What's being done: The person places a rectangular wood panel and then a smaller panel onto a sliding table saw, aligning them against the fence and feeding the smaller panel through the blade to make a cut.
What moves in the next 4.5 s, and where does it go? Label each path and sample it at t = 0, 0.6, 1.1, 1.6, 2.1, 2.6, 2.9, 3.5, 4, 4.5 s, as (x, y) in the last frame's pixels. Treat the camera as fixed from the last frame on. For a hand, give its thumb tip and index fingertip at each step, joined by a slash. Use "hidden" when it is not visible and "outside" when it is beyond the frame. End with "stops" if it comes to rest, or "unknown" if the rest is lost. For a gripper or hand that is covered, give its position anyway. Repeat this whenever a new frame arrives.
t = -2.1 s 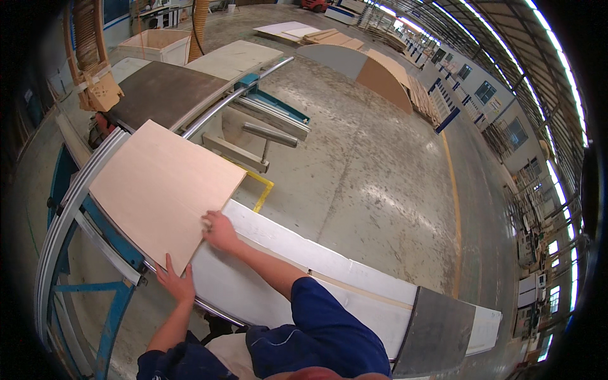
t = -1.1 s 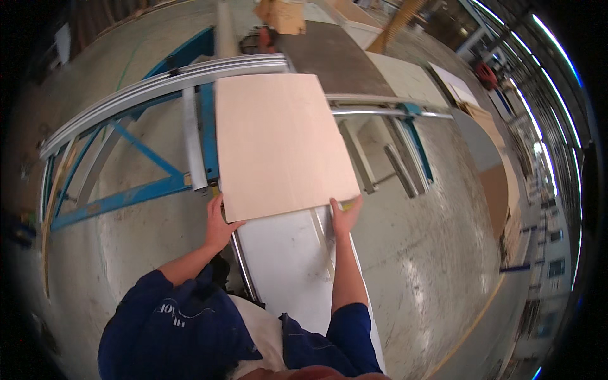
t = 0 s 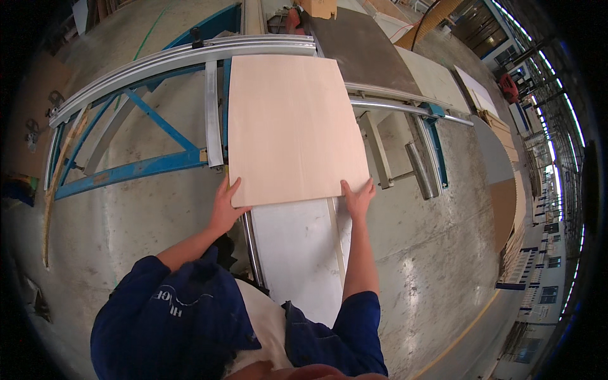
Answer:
light wood panel: (295, 128) (296, 125) (289, 116) (288, 113) (283, 117) (285, 104) (293, 122) stops
left hand: (250, 210)/(241, 178) (254, 207)/(247, 175) (256, 208)/(252, 176) (246, 180)/(248, 165) (114, 262)/(129, 258) unknown
right hand: (343, 182)/(374, 180) (312, 174)/(329, 160) (268, 179)/(276, 160) (273, 177)/(282, 154) (273, 175)/(283, 153) (278, 175)/(286, 153) (278, 179)/(287, 158) stops

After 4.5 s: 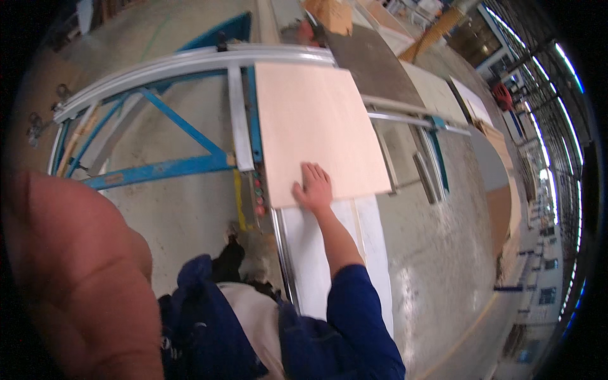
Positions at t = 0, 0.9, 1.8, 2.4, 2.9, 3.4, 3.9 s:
left hand: (162, 352)/(180, 362) (272, 169)/(263, 149) (208, 164)/(197, 150) (205, 174)/(206, 138) stops

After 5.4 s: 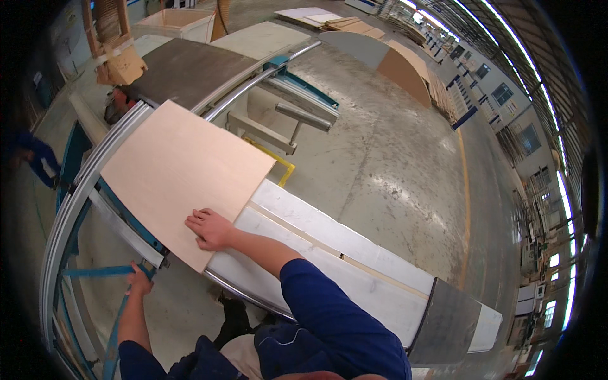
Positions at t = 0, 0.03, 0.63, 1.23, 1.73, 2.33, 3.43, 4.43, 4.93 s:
light wood panel: (184, 177) (185, 176) (187, 179) (184, 176) (185, 177) (184, 177) (181, 176) (177, 176) (178, 162)
left hand: (152, 286)/(130, 259) (153, 287)/(131, 259) (155, 287)/(134, 263) (150, 287)/(128, 260) (150, 287)/(128, 261) (150, 287)/(127, 261) (145, 285)/(125, 259) (142, 278)/(125, 254) (141, 260)/(128, 236)
right hand: (201, 239)/(188, 221) (202, 240)/(189, 224) (206, 238)/(195, 227) (201, 239)/(192, 229) (201, 239)/(193, 230) (200, 239)/(192, 230) (197, 238)/(189, 229) (194, 240)/(188, 227) (254, 261)/(258, 237)

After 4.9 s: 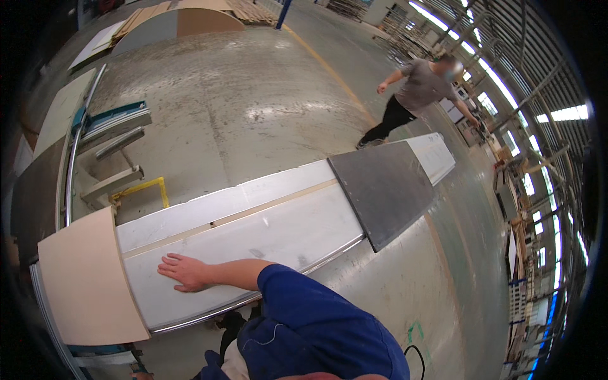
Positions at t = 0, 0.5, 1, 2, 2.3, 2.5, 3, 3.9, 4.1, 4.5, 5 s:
left hand: (143, 366)/(120, 361) (175, 309)/(159, 293) (171, 268)/(168, 248) (241, 379)/(237, 379) outside outside/(197, 377) outside outside stops
right hand: (177, 289)/(160, 269) (213, 303)/(190, 281) (262, 283)/(261, 253) (213, 296)/(193, 281) (200, 310)/(180, 300) (192, 320)/(174, 311) (139, 315)/(125, 306) (124, 315)/(107, 309) (125, 317)/(109, 313) (124, 323)/(106, 318) (123, 322)/(107, 319)

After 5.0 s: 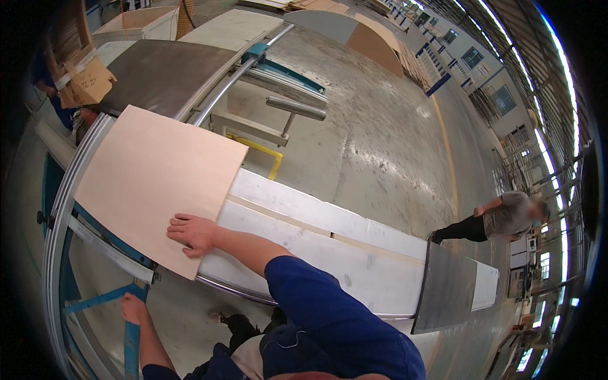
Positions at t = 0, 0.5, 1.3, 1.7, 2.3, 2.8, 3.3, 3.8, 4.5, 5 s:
light wood panel: (158, 183) (157, 183) (157, 182) (158, 183) (159, 185) (155, 187) (144, 179) (127, 191) hidden hidden
left hand: (124, 294)/(130, 300) (123, 294)/(127, 299) (122, 290)/(129, 300) (121, 289)/(123, 299) (121, 288)/(120, 296) (128, 292)/(129, 298) (141, 286)/(137, 288) outside outside (317, 370)/(319, 364)
right hand: (187, 251)/(170, 234) (187, 250)/(170, 236) (188, 249)/(176, 239) (188, 248)/(176, 239) (188, 247)/(174, 239) (191, 247)/(175, 236) (199, 228)/(179, 216) (181, 227)/(172, 214) (179, 253)/(171, 241) (176, 268)/(162, 258)

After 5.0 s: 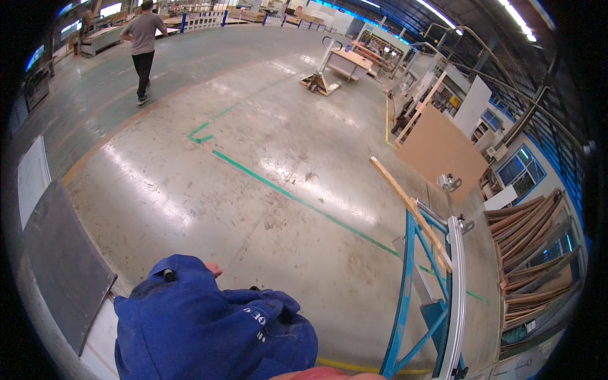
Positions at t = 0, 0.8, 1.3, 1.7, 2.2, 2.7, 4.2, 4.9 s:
left hand: (222, 275)/(217, 278) (290, 286)/(283, 288) (369, 360)/(389, 355) (372, 361)/(395, 364) (374, 358)/(394, 359) (387, 351)/(406, 357) (412, 354)/(425, 359) (423, 355)/(436, 360)

